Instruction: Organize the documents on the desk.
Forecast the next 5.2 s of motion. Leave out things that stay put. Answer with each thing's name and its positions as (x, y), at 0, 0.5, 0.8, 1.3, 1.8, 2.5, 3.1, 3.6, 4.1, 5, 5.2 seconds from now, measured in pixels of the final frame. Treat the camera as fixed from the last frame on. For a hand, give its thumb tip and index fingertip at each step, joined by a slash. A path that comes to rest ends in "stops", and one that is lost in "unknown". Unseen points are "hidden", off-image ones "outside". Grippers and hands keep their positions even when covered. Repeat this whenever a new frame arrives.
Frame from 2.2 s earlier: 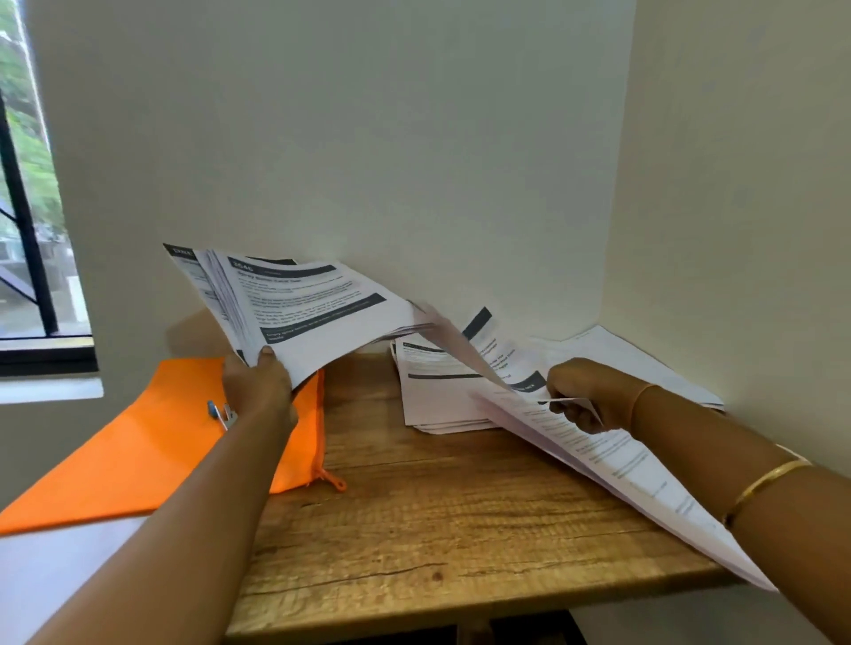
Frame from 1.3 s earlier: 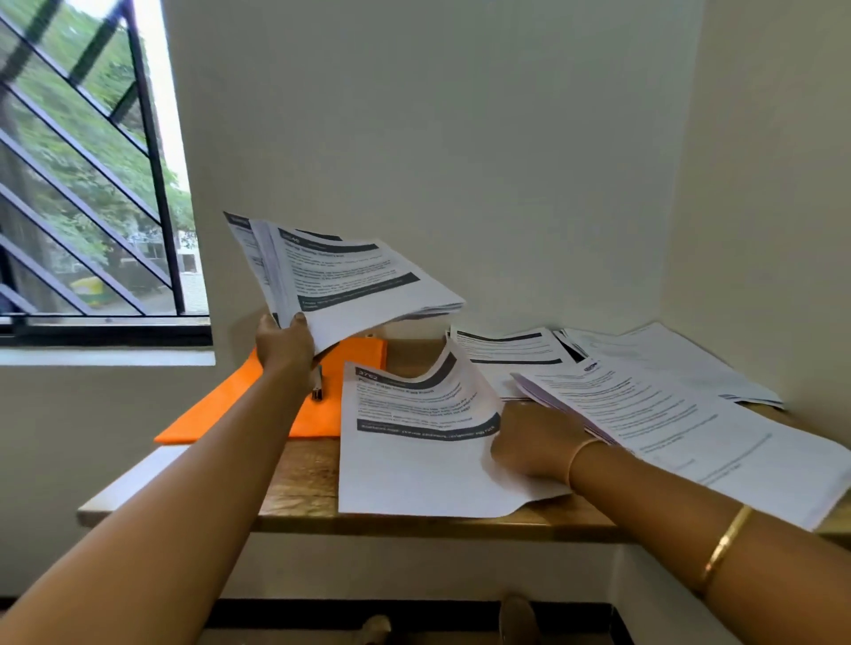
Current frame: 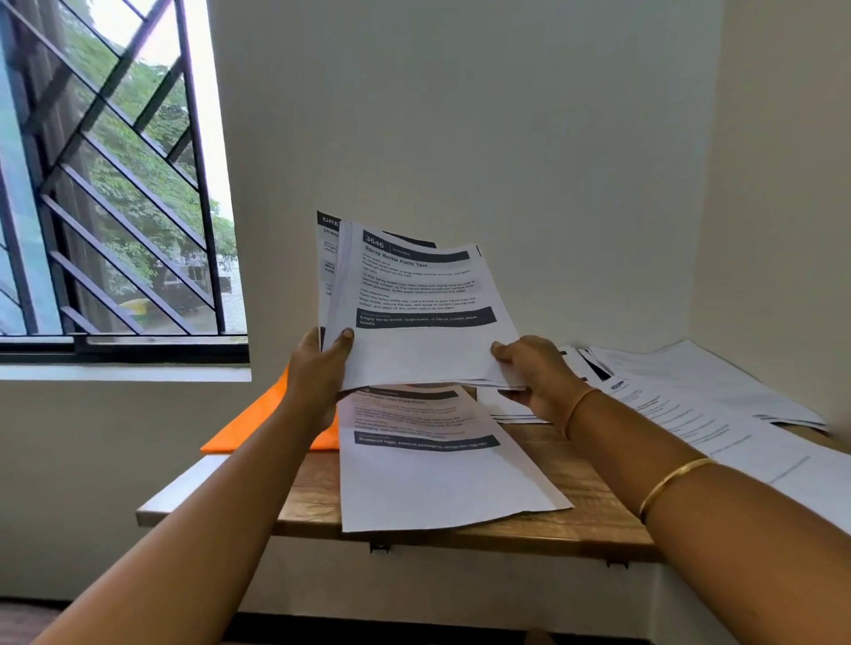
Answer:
stack of printed papers: (406, 309) (318, 296) (262, 323) (215, 339) (237, 331) (269, 286) (262, 280) (274, 292) (330, 301) (380, 320) (312, 318)
sheet with two dark bands: (425, 309) (433, 325) (452, 400) (441, 434) (441, 467) stops
small blue stapler: (338, 396) (338, 396) (338, 396) (338, 396) (338, 396) (345, 409) (327, 317) (354, 364) (379, 369) stops
sheet headed KITCHEN: hidden (327, 292) (280, 325) (235, 341) (253, 330) (281, 289) (273, 281) (285, 294) (344, 298) (404, 315) (424, 368)
left hand: (348, 330)/(347, 322) (293, 324)/(291, 314) (208, 354)/(202, 348) (155, 375)/(143, 370) (195, 371)/(185, 367) (226, 316)/(218, 311) (217, 310)/(208, 302) (225, 319)/(216, 314) (279, 322)/(275, 317) (306, 349)/(309, 344) (285, 349)/(285, 343)
right hand: (490, 346)/(494, 348) (532, 365)/(515, 360) (530, 419)/(517, 419) (515, 434)/(515, 418) (386, 370)/(387, 385) (319, 388)/(327, 370) (335, 329)/(337, 329) (367, 362)/(376, 369) (430, 295)/(416, 323) (473, 361)/(465, 361) (512, 377)/(507, 373)

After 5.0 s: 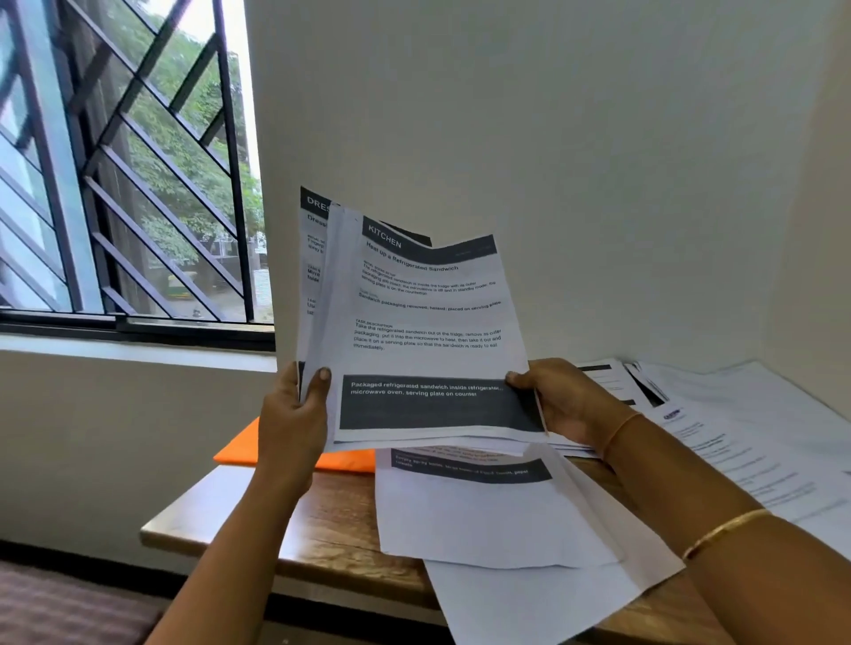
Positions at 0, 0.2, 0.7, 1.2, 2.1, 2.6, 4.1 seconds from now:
stack of printed papers: (406, 332) (332, 326) (288, 304) (326, 304) (386, 332) (388, 338) (351, 305)
sheet headed KITCHEN: (432, 332) (453, 393) (497, 486) (485, 480) (495, 481) stops
question sheet with handwritten notes: hidden (359, 267) (308, 310) (347, 311) (406, 335) (412, 341) (486, 271)
left hand: (322, 364)/(326, 358) (301, 361)/(302, 353) (241, 340)/(236, 338) (269, 340)/(267, 335) (320, 361)/(321, 355) (326, 370)/(325, 358) (330, 342)/(317, 328)
right hand: (508, 383)/(499, 381) (552, 405)/(547, 402) (559, 485)/(554, 450) (527, 457)/(526, 428) (479, 363)/(484, 367) (508, 360)/(513, 373) (559, 301)/(546, 300)

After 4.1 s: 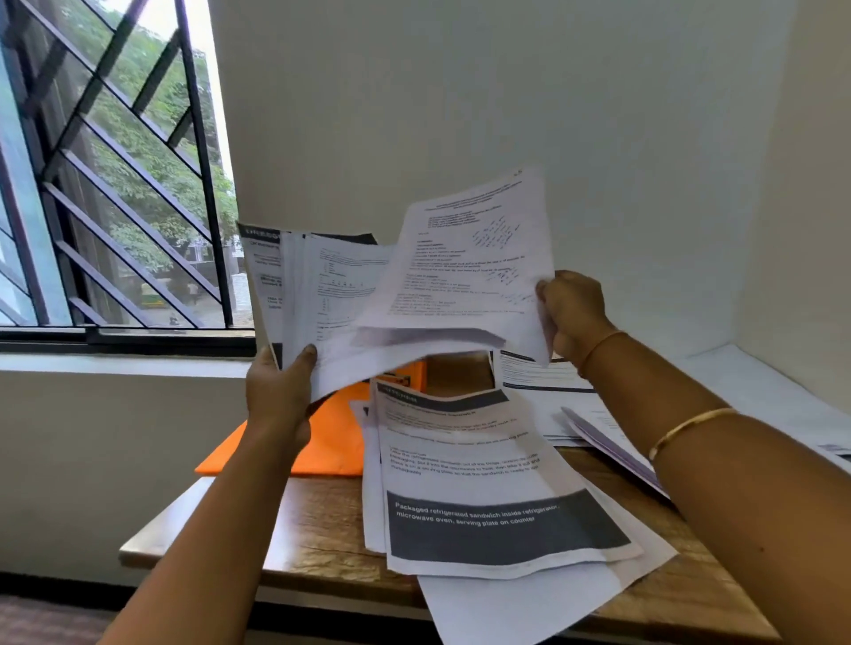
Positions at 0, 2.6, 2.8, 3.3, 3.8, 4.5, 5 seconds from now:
stack of printed papers: (332, 306) (504, 309) (513, 310) (529, 309) (543, 324) (552, 329) (517, 331)
question sheet with handwritten notes: (468, 266) (747, 397) (750, 399) (734, 393) (751, 393) (804, 380) (804, 380)
printed question sheet: (352, 299) (563, 300) (581, 301) (601, 296) (622, 308) (634, 310) (635, 331)
left hand: (312, 345)/(299, 331) (450, 319)/(440, 324) (467, 325)/(456, 321) (475, 321)/(466, 320) (488, 327)/(477, 320) (503, 333)/(488, 328) (500, 344)/(488, 334)
right hand: (540, 293)/(528, 294) (745, 427)/(745, 398) (740, 461)/(719, 421) (754, 433)/(760, 394) (708, 428)/(722, 420) (630, 360)/(629, 364) (683, 362)/(695, 377)

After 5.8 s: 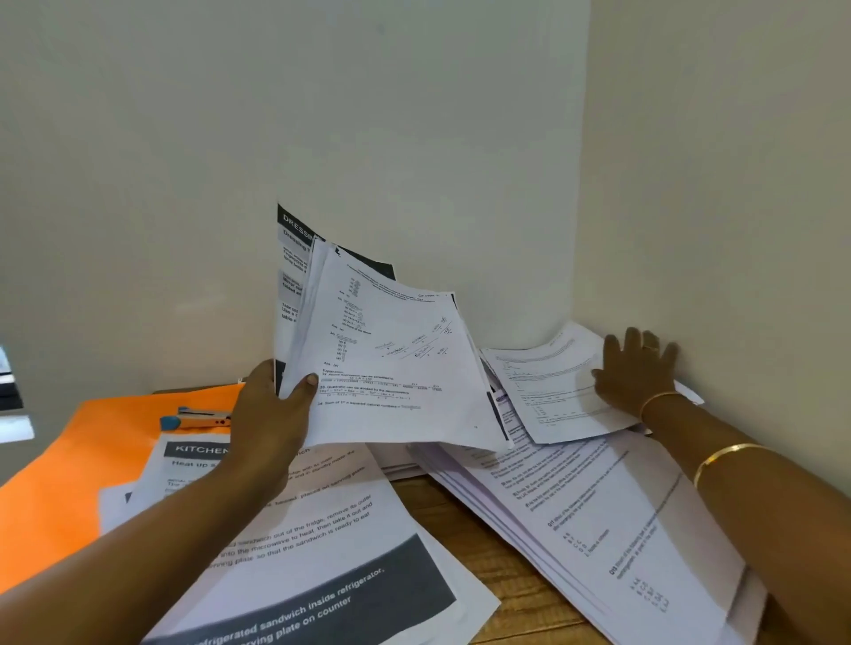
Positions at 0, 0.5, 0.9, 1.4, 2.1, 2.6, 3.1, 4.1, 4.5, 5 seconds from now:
stack of printed papers: (379, 352) (379, 359) (379, 357) (375, 354) (328, 348) (346, 354) (310, 340) (353, 347) (294, 332) (313, 346)
printed question sheet: (572, 386) (566, 383) (596, 385) (596, 385) (596, 385) (596, 385) (596, 385) hidden hidden hidden
question sheet with diagonal handwriting: (396, 356) (395, 362) (395, 361) (397, 358) (455, 349) (471, 356) (436, 353) (554, 386) (572, 382) (582, 389)
dark-banded sheet numbered 2644: hidden hidden hidden hidden hidden hidden (329, 397) (376, 358) (315, 341) (319, 358)
half-filled text sheet: hidden hidden hidden hidden (337, 347) (353, 353) hidden hidden hidden hidden
left hand: (309, 365)/(294, 360) (308, 370)/(297, 365) (308, 372)/(295, 362) (303, 367)/(295, 364) (301, 372)/(287, 359) (319, 379)/(301, 367) (319, 382)/(301, 367) (293, 372)/(269, 360) (243, 365)/(221, 354) (251, 375)/(229, 363)
right hand: (596, 371)/(614, 342) (496, 416)/(535, 412) (486, 332)/(477, 367) (461, 362)/(466, 373) (531, 362)/(528, 364) (547, 356)/(556, 369) (511, 344)/(520, 359) (497, 436)/(521, 404) (523, 430)/(531, 413) (465, 343)/(464, 367)

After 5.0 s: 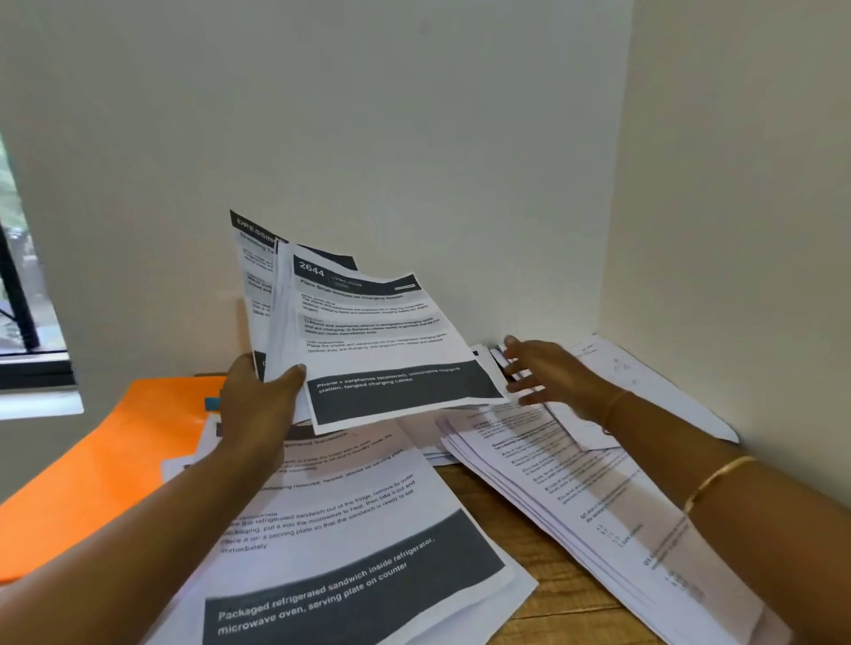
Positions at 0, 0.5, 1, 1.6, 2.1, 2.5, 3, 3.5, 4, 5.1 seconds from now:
stack of printed papers: (356, 335) (305, 336) (279, 322) (316, 327) (264, 328) (302, 332) (280, 331) (302, 331) (301, 338) (282, 329)
dark-banded sheet numbered 2644: (383, 343) (423, 356) (429, 397) (400, 426) (400, 426) (400, 426) hidden hidden hidden hidden
half-filled text sheet: hidden (310, 335) (293, 325) (310, 332) (350, 328) (454, 366) (421, 400) (388, 426) (388, 426) hidden
sheet with printed table: hidden hidden hidden hidden (256, 320) (312, 335) (285, 337) (297, 335) (311, 344) (440, 400)
left hand: (300, 360)/(279, 348) (267, 361)/(245, 353) (231, 349)/(210, 341) (266, 355)/(248, 344) (258, 358)/(250, 348) (242, 359)/(232, 353) (215, 362)/(206, 355) (235, 362)/(223, 352) (238, 360)/(225, 353) (219, 356)/(204, 349)
right hand: (503, 338)/(499, 363) (512, 382)/(509, 379) (506, 393)/(509, 396) (407, 368)/(413, 376) (443, 351)/(449, 363) (522, 386)/(522, 394) (496, 393)/(498, 393) (442, 336)/(441, 365) (410, 373)/(414, 379) (500, 395)/(511, 390)

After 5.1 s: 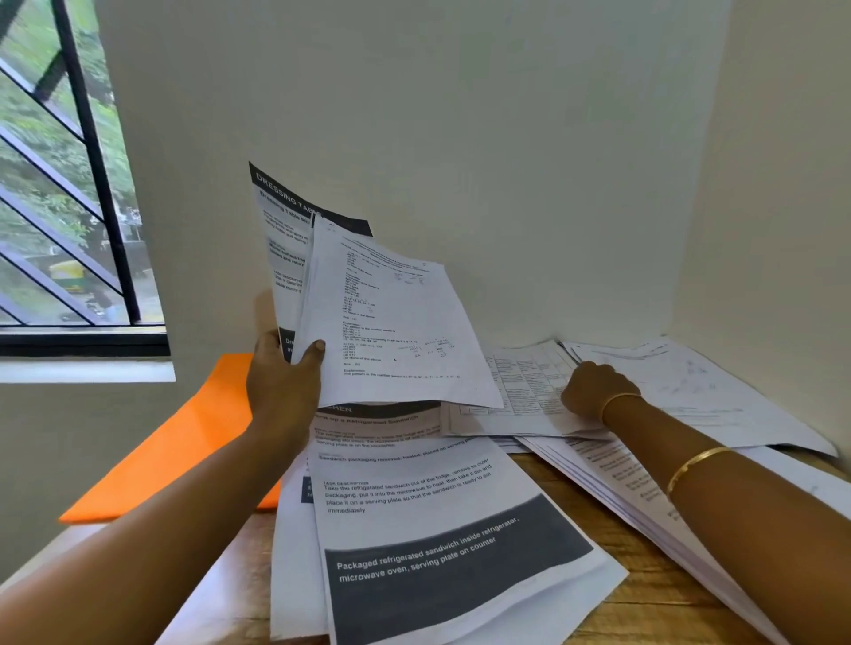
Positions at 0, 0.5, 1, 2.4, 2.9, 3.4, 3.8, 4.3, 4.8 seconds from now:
stack of printed papers: (372, 313) (379, 289) (405, 280) (427, 278) (437, 270) (473, 299) (434, 351) (475, 427) (436, 365)
sheet with printed table: (519, 390) (532, 423) stops
question sheet with short lines: (392, 319) (407, 296) (442, 282) (727, 501) (716, 525) stops
question sheet with corner scribble: hidden hidden hidden (455, 287) (465, 278) (497, 301) (535, 317) (678, 446) (651, 452)
left hand: (318, 335)/(304, 328) (325, 319)/(311, 311) (352, 301)/(336, 290) (378, 311)/(357, 306) (387, 312)/(371, 307) (431, 339)/(424, 326) (442, 359)/(437, 355) (403, 443)/(413, 432) (369, 395)/(368, 379)
right hand: (571, 391)/(581, 386) (484, 303)/(475, 325) (526, 298)/(532, 314) (768, 459)/(777, 450) (625, 312)/(606, 355) (586, 335)/(594, 344) (635, 334)/(666, 357) (773, 431)/(775, 447) (715, 428)/(715, 383)

